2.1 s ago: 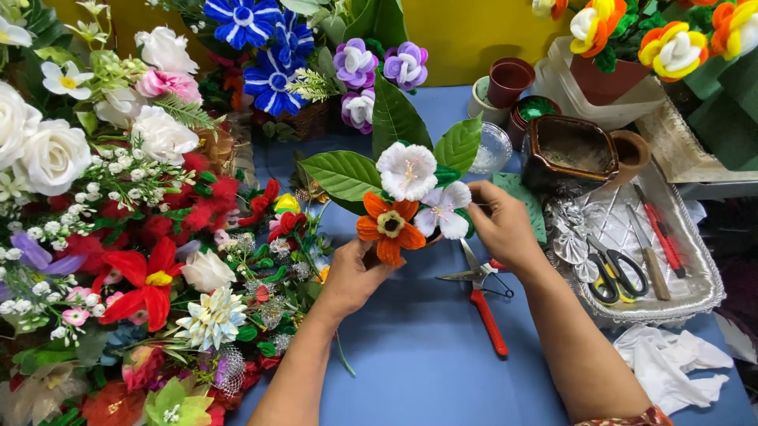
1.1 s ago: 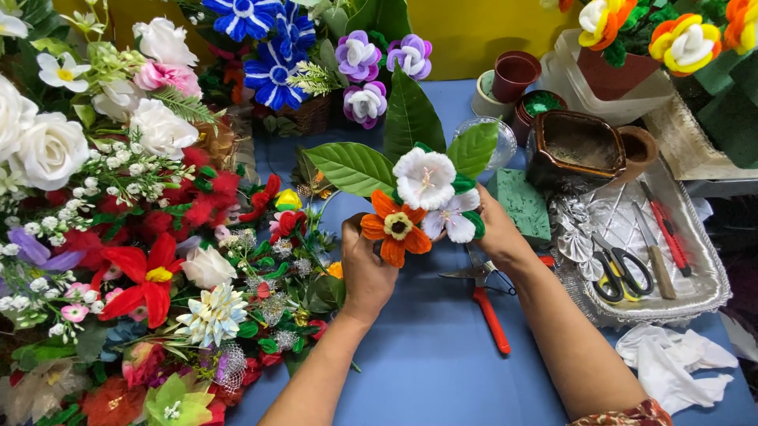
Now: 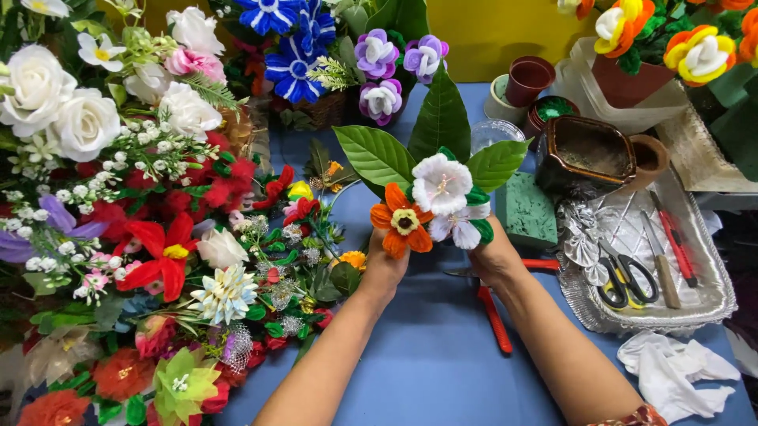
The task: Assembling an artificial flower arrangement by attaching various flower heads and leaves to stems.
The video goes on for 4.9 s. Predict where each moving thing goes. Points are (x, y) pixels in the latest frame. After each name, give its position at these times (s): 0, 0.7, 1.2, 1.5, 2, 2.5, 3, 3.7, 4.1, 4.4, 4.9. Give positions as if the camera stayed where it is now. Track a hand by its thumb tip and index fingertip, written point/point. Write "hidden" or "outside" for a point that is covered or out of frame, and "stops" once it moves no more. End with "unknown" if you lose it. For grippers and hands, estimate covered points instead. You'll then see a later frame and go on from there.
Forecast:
right hand: (486, 245)/(487, 218) (504, 253)/(504, 230) (520, 258)/(519, 236) (485, 227)/(485, 207) (462, 212)/(463, 196) (495, 206)/(490, 198) (551, 192)/(553, 212) (448, 221)/(461, 175) (427, 184)/(451, 155) (427, 169)/(449, 146) (426, 166)/(448, 145)

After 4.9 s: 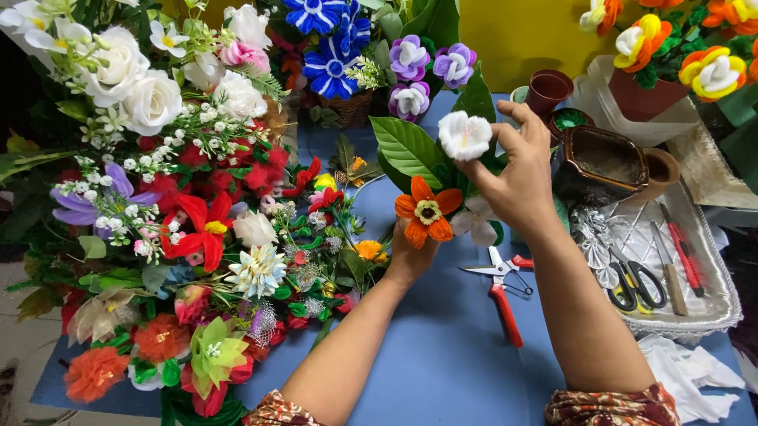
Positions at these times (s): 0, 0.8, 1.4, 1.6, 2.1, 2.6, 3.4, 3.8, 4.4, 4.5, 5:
sprig of small cream blossoms: hidden hidden hidden hidden hidden hidden hidden (334, 237) (605, 200) (620, 196) (666, 183)
left hand: (445, 224)/(431, 203) (445, 224)/(430, 204) (439, 221)/(437, 205) (443, 222)/(434, 199) (454, 227)/(430, 206) (441, 222)/(420, 201) (437, 222)/(417, 198) (436, 222)/(416, 197) (415, 222)/(378, 191) (414, 220)/(374, 192) (378, 209)/(348, 186)
right hand: (455, 158)/(477, 139) (451, 159)/(482, 128) (455, 174)/(475, 132) (455, 203)/(480, 133) unknown

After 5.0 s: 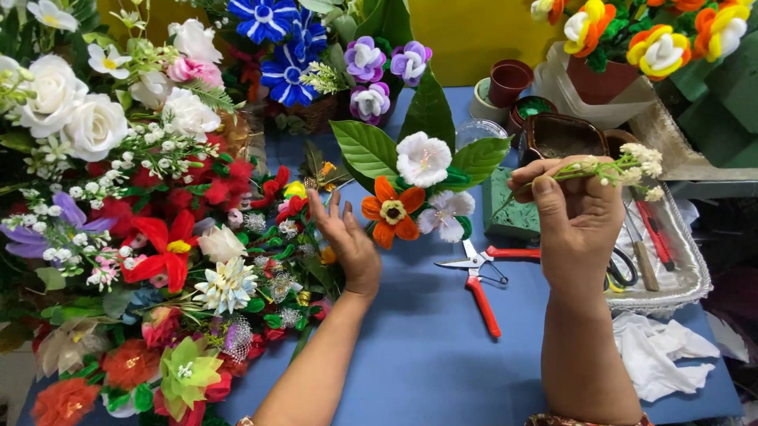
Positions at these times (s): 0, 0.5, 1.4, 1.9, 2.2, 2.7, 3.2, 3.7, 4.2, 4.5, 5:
sprig of small cream blossoms: (602, 170) (595, 194) (596, 164) (581, 168) (577, 158) (555, 152) (567, 140) (544, 146) (565, 140) (537, 143) (526, 146)
left hand: (343, 215)/(311, 194) (444, 272)/(430, 227) (502, 249)/(508, 224) (504, 262)/(522, 241) (501, 245)/(511, 221) (486, 238)/(504, 221) (493, 242)/(502, 214) (482, 252)/(498, 214) (496, 243)/(509, 219) (496, 235)/(519, 234) (500, 249)/(516, 238)
right hand: (543, 177)/(548, 176) (524, 201)/(534, 197) (545, 196)/(550, 191) (547, 212)/(552, 216) (542, 197)/(540, 190) (529, 191)/(523, 197) (532, 166)/(529, 171) (518, 179)/(518, 188) (535, 168)/(531, 176) (517, 182)/(512, 185) (508, 191)/(504, 194)

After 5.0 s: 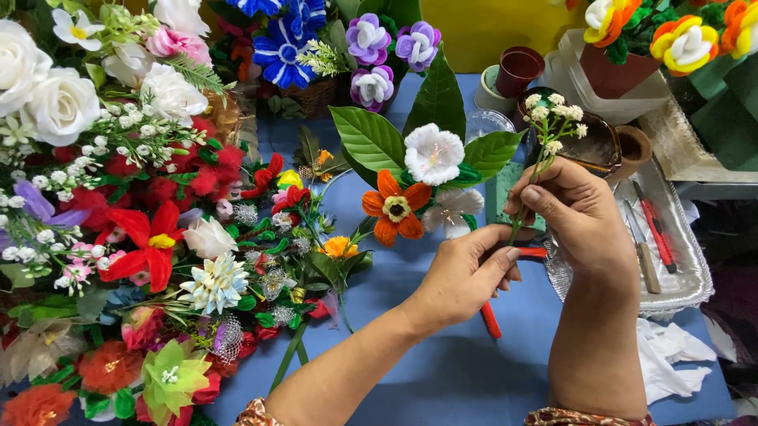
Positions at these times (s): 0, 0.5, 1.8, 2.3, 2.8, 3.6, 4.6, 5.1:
sprig of small cream blossoms: (548, 142) (562, 134) (661, 132) (598, 146) (520, 130) (515, 133) (582, 123) (525, 133)
left hand: (514, 252)/(531, 241) (513, 248)/(512, 239) (499, 233)/(500, 210) (376, 169)/(377, 142) (414, 179)/(417, 142) stops
right hand: (525, 190)/(520, 192) (533, 181)/(531, 195) (591, 159)/(583, 159) (534, 153)/(529, 150) (476, 159)/(473, 157) (471, 160)/(470, 165) (519, 138)/(517, 136) (481, 152)/(471, 159)

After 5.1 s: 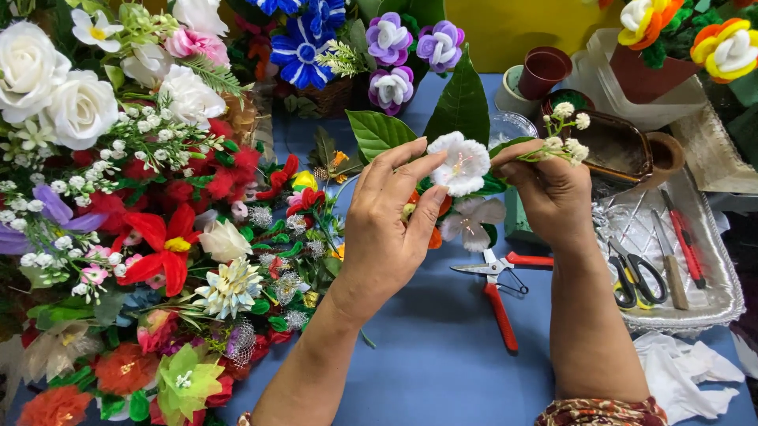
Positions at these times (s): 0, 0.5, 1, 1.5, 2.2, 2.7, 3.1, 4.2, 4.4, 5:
sprig of small cream blossoms: (554, 142) (520, 146) (502, 146) (499, 140) (507, 156) (505, 160) (502, 165) (510, 154) (506, 162) (499, 160)
right hand: (506, 160)/(495, 167) (494, 167)/(484, 163) (482, 184)/(472, 169) (474, 179)/(474, 180) (470, 182)/(467, 175) (464, 189)/(474, 187) (458, 196)/(479, 194) (464, 190)/(469, 182) stops

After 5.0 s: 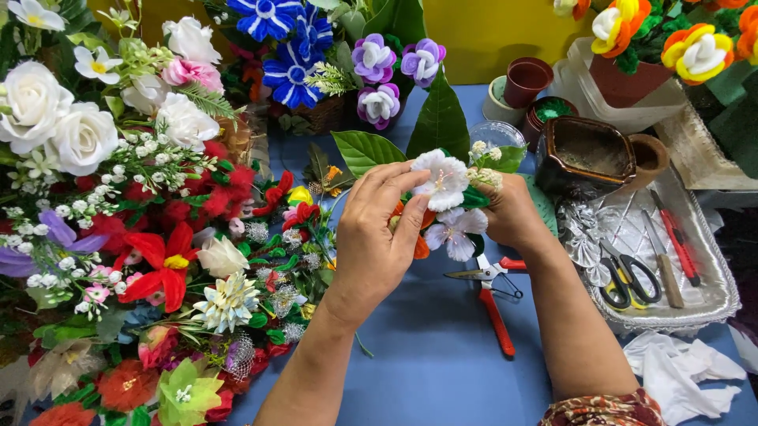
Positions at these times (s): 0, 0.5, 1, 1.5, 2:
right hand: (448, 202)/(453, 192) (457, 197)/(457, 188) (458, 199)/(461, 193) (450, 204)/(456, 191) (469, 191)/(462, 173)

